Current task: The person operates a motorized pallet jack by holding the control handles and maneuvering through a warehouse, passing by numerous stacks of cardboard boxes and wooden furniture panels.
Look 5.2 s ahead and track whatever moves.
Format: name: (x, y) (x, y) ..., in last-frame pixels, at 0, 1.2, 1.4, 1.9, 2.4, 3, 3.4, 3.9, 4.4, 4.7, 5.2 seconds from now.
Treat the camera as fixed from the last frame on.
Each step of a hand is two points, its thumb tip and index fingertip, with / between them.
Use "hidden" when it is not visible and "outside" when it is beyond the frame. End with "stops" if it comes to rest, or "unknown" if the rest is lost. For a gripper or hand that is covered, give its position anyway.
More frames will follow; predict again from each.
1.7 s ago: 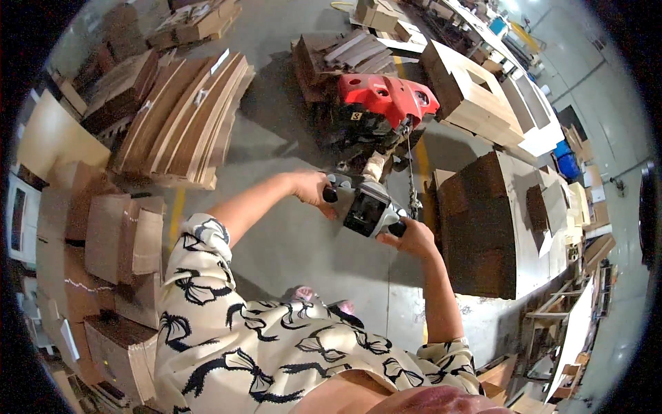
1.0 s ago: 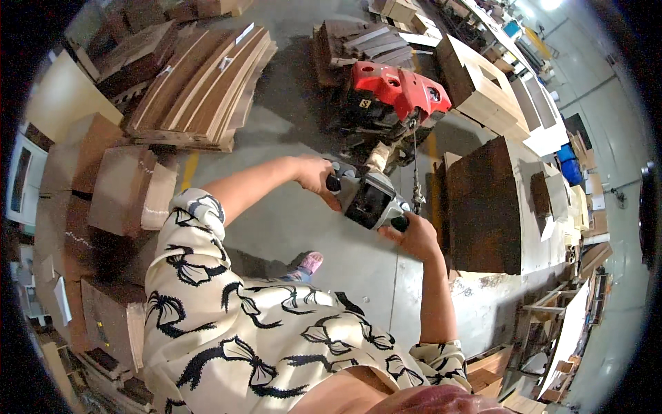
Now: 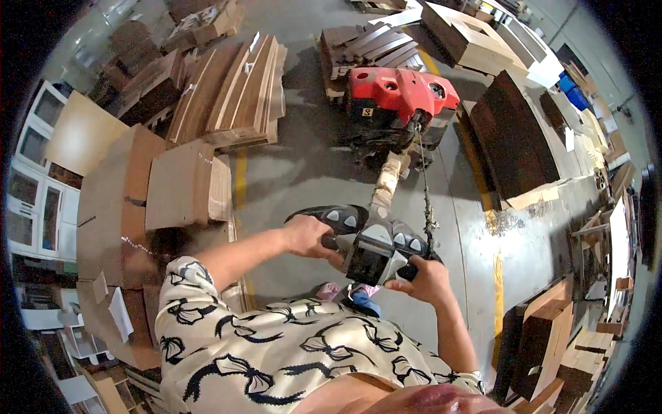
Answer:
red motorized pallet jack: (398, 114) (407, 122) (432, 127) (440, 145) (443, 152) (427, 156) (417, 140) (372, 138) (346, 126) (332, 117) (313, 114)
pallet of dark wooden panels: (369, 51) (390, 59) (413, 60) (414, 76) (416, 80) (390, 79) (373, 65) (306, 71) (283, 67) (284, 61) (270, 55)
left hand: (337, 263)/(323, 242) (306, 208)/(291, 207) (313, 177)/(299, 180) (326, 150)/(315, 152) (333, 147)/(322, 151) (317, 160)/(309, 163) (303, 203)/(307, 200) (361, 281)/(330, 288) (394, 290)/(373, 293) (377, 260)/(360, 272) (366, 270)/(356, 277)
right hand: (386, 291)/(410, 264) (369, 256)/(375, 257) (368, 243)/(368, 249) (369, 215)/(360, 244) (376, 209)/(367, 234) (362, 222)/(353, 252) (373, 259)/(375, 275) (429, 294)/(432, 301) (455, 267)/(459, 272) (436, 237)/(443, 241) (429, 239)/(443, 246)

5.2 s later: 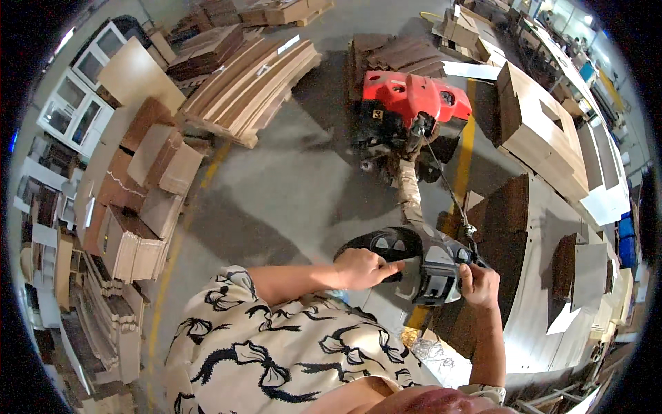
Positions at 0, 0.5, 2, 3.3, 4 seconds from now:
red motorized pallet jack: (411, 120) (411, 117) (401, 97) (386, 96) (400, 91)
pallet of dark wooden panels: (396, 58) (396, 53) (399, 41) (391, 41) (431, 43)
left hand: (399, 268)/(384, 274) (398, 280)/(388, 281) (391, 204)/(368, 225) (426, 200)/(399, 229) (436, 195)/(417, 228)
right hand: (461, 265)/(469, 278) (461, 274)/(468, 288) (453, 202)/(460, 218) (476, 184)/(485, 195) (483, 174)/(491, 182)

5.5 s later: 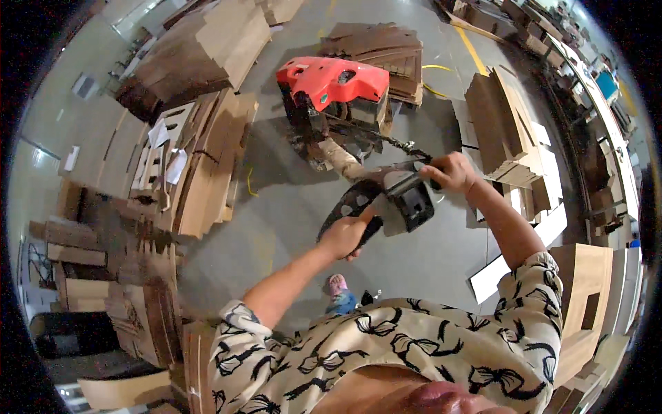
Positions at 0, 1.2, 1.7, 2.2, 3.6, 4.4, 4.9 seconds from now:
red motorized pallet jack: (331, 109) (352, 100) (362, 99) (368, 89) (398, 89) (414, 82) (419, 80)
pallet of dark wooden panels: (378, 54) (424, 65) (437, 68) (450, 66) (476, 70) (492, 62) (492, 68)
left hand: (369, 209)/(364, 240) (337, 198)/(331, 232) (317, 206)/(311, 231) (306, 168)/(304, 195) (258, 182)/(249, 197) (248, 188)/(237, 200) (273, 151)/(265, 163)
right hand: (421, 170)/(437, 174) (398, 159)/(421, 169) (384, 176)/(409, 189) (379, 143)/(405, 159) (316, 189)/(336, 214) (309, 195)/(333, 232) (340, 162)/(365, 186)

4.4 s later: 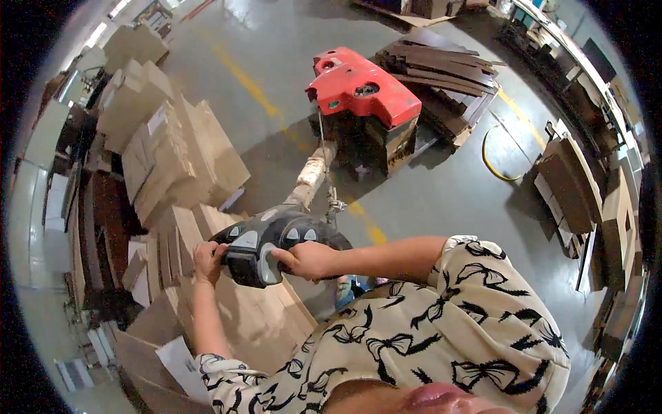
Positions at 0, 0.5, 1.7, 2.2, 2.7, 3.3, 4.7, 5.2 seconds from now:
red motorized pallet jack: (360, 116) (364, 114) (430, 139) (454, 141) (459, 138) (466, 125) (475, 130) (485, 123)
pallet of dark wooden panels: (438, 78) (437, 83) (483, 107) (496, 105) (499, 100) (505, 98) (509, 100) (511, 92)
left hand: (223, 245)/(216, 253) (238, 209)/(235, 217) (272, 191)/(259, 198) (314, 181)/(300, 188) (333, 180)/(314, 183) (350, 147)/(331, 153) (367, 145)/(349, 150) (402, 134)/(376, 140)
right hand: (274, 250)/(302, 276) (296, 216)/(325, 228) (311, 230)/(318, 254) (359, 228)/(359, 250) (377, 220)/(376, 240) (393, 183)/(397, 203) (410, 178)/(413, 199) (446, 170)/(449, 188)

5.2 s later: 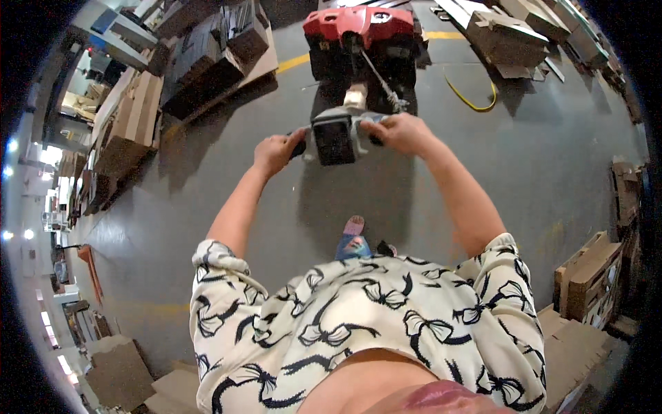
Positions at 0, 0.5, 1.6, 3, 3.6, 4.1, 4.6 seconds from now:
red motorized pallet jack: (360, 54) (363, 57) (356, 60) (363, 56) (346, 51) (318, 61) (336, 86)
pallet of dark wooden panels: (362, 4) outside hidden (375, 2) stops
left hand: (302, 133)/(289, 156) (308, 148)/(298, 155) (343, 194)/(321, 177) (355, 150)/(345, 147) (291, 104)/(278, 107) (270, 122)/(255, 128) (289, 201)/(274, 205)
right hand: (363, 129)/(382, 138) (364, 129)/(379, 135) (432, 151)/(417, 144) (451, 125)/(449, 115) (412, 332)/(410, 337) (442, 310)/(440, 314) (462, 258)/(462, 262)

